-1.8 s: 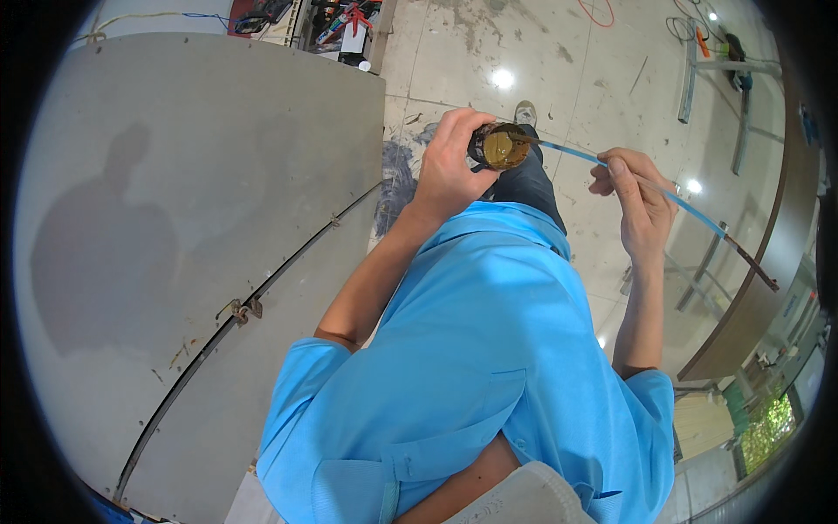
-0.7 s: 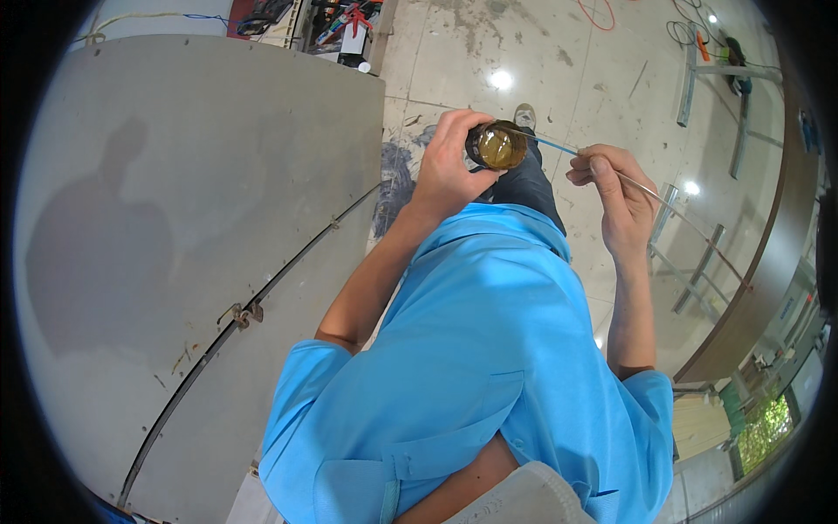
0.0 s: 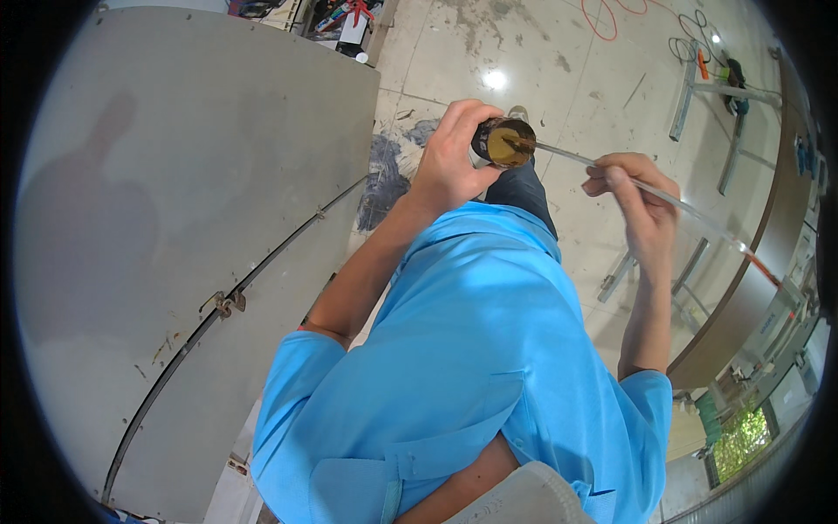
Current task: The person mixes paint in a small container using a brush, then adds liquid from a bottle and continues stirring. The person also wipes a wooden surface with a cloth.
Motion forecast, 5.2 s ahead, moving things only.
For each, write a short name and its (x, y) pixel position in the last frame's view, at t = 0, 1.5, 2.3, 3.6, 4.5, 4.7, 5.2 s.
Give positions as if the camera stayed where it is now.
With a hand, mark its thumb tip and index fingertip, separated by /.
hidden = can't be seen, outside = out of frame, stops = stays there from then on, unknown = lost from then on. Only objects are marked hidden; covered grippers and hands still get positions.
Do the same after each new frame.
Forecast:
small open can of brown paint: (504, 143) (497, 146) (494, 149) (486, 144) (484, 137) (485, 134) (488, 124)
long thin metal stirring strip: (652, 189) (624, 211) (627, 208) (614, 200) (618, 188) (633, 180) (653, 164)
left hand: (500, 164)/(500, 116) (499, 169)/(493, 119) (496, 170)/(491, 123) (492, 167)/(485, 118) (487, 162)/(483, 113) (488, 159)/(483, 111) (491, 146)/(484, 99)
right hand: (616, 172)/(603, 172) (575, 186)/(566, 181) (578, 182)/(567, 176) (567, 173)/(555, 170) (544, 161)/(543, 153) (569, 162)/(563, 161) (618, 151)/(604, 152)

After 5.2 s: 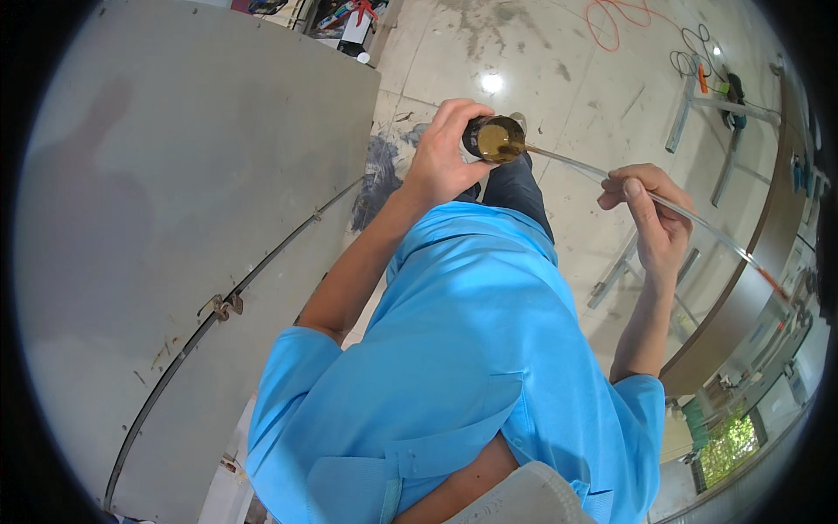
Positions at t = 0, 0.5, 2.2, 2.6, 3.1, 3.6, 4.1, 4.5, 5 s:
small open can of brown paint: (495, 139) (490, 97) outside outside outside outside outside hidden hidden
long thin metal stirring strip: (657, 198) (670, 114) outside outside outside outside outside outside hidden
left hand: (496, 161)/(493, 114) (496, 120)/(484, 70) outside outside outside outside outside unknown
right hand: (623, 177)/(608, 176) (636, 94)/(619, 96) outside outside outside outside outside unknown

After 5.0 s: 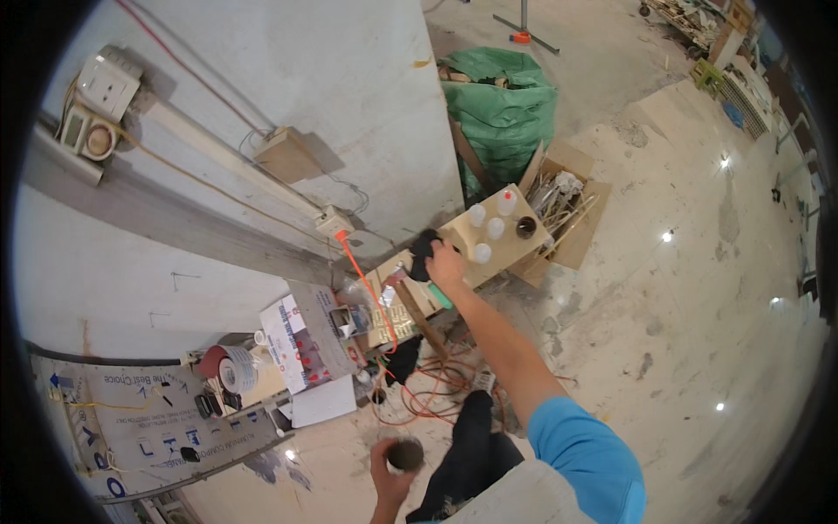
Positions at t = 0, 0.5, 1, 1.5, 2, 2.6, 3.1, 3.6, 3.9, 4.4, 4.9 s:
small open can of brown paint: (405, 456) (564, 249) (725, 145) (748, 102) (721, 51) outside outside outside outside outside outside
black wiping cloth: (424, 253) (643, 238) (729, 180) (746, 201) (726, 119) (635, 17) outside outside stops
left hand: (426, 457)/(395, 435) (578, 277)/(562, 226) (731, 167)/(723, 132) (752, 114)/(746, 95) (727, 60)/(718, 45) (657, 6)/outside outside outside outside outside outside
right hand: (428, 260)/(435, 244) (651, 226)/(639, 216) (735, 170)/(726, 168) (746, 196)/(736, 193) (727, 113)/(720, 114) (635, 1)/(633, 5) outside outside outside outside outside

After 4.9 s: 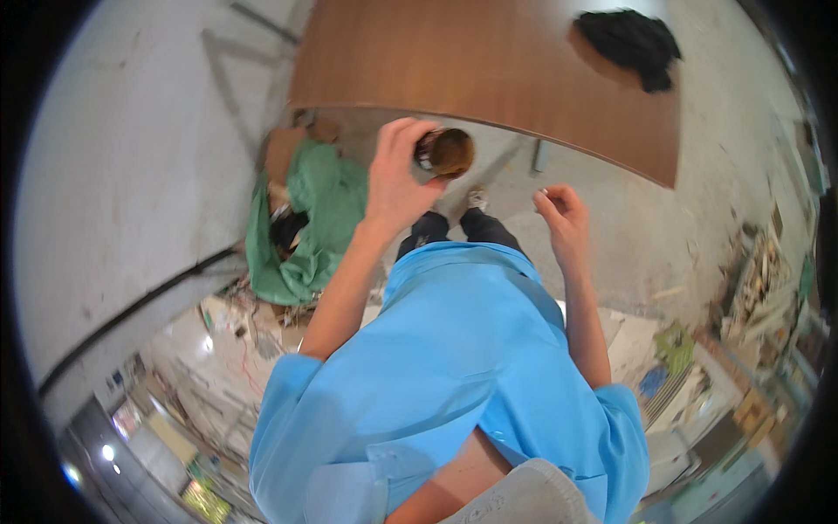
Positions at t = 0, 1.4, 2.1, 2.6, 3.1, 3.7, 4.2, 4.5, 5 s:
small open can of brown paint: (445, 152) (497, 161) (439, 194) (354, 240) (351, 231) (375, 232) (392, 214) (484, 217) (632, 370)
black wiping cloth: (631, 46) (631, 46) (650, 138) (329, 64) (677, 174) (449, 145) (519, 150) (596, 216) (587, 354)
left hand: (443, 174)/(435, 127) (492, 185)/(499, 136) (445, 218)/(440, 169) (373, 257)/(335, 214) (369, 248)/(330, 209) (384, 252)/(357, 207) (406, 237)/(391, 189) (483, 246)/(501, 199) (612, 374)/(643, 367)
right hand: (536, 194)/(539, 197) (645, 79)/(680, 83) (630, 154)/(644, 143) (330, 98)/(329, 85) (662, 176)/(675, 184) (484, 136)/(518, 88) (536, 154)/(581, 123) (592, 221)/(612, 217) (594, 364)/(592, 358)

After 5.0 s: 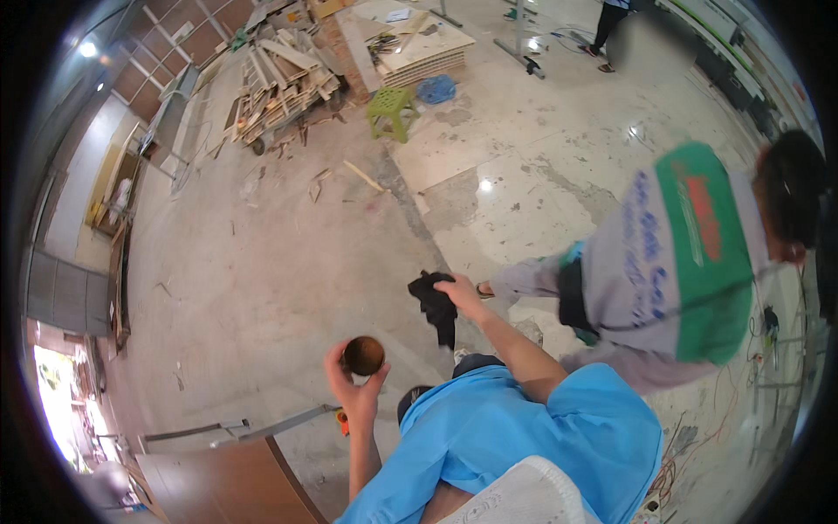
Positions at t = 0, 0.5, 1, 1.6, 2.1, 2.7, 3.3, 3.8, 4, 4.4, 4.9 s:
small open can of brown paint: (363, 356) (453, 166) (511, 67) (520, 17) outside outside outside outside outside outside outside
black wiping cloth: (435, 304) (522, 248) (554, 265) (556, 58) (551, 12) (576, 12) outside outside outside outside outside
left hand: (386, 371)/(349, 348) (459, 185)/(449, 152) (512, 78)/(511, 58) (522, 23)/(517, 12) outside outside outside outside outside outside outside
right hand: (435, 287)/(436, 285) (526, 250)/(533, 259) (563, 254)/(564, 259) (558, 45)/(559, 58) outside/(558, 5) outside/(583, 9) outside outside outside outside outside

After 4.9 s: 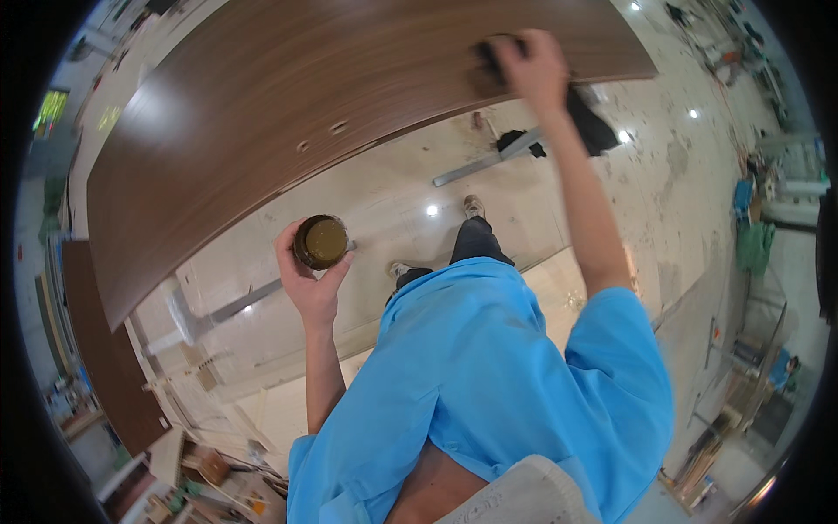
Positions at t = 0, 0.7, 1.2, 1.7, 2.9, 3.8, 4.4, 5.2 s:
small open can of brown paint: (321, 242) (563, 120) (569, 117) (521, 114) (504, 64) (535, 74) stops
black wiping cloth: (550, 92) (663, 48) outside (494, 9) stops
small white swab-like brush: hidden hidden hidden (520, 15) (593, 122) (562, 74) (563, 76) (566, 85)
left hand: (346, 256)/(299, 222) (576, 142)/(551, 93) (577, 139)/(556, 91) (535, 134)/(505, 93) (509, 81)/(494, 40) (527, 91)/(528, 50) (536, 90)/(537, 48) (535, 92)/(534, 50)
right hand: (495, 50)/(510, 40) outside outside outside/(487, 2) (595, 125)/(592, 125) (576, 81)/(577, 72) (577, 84)/(576, 76) (583, 91)/(581, 86)

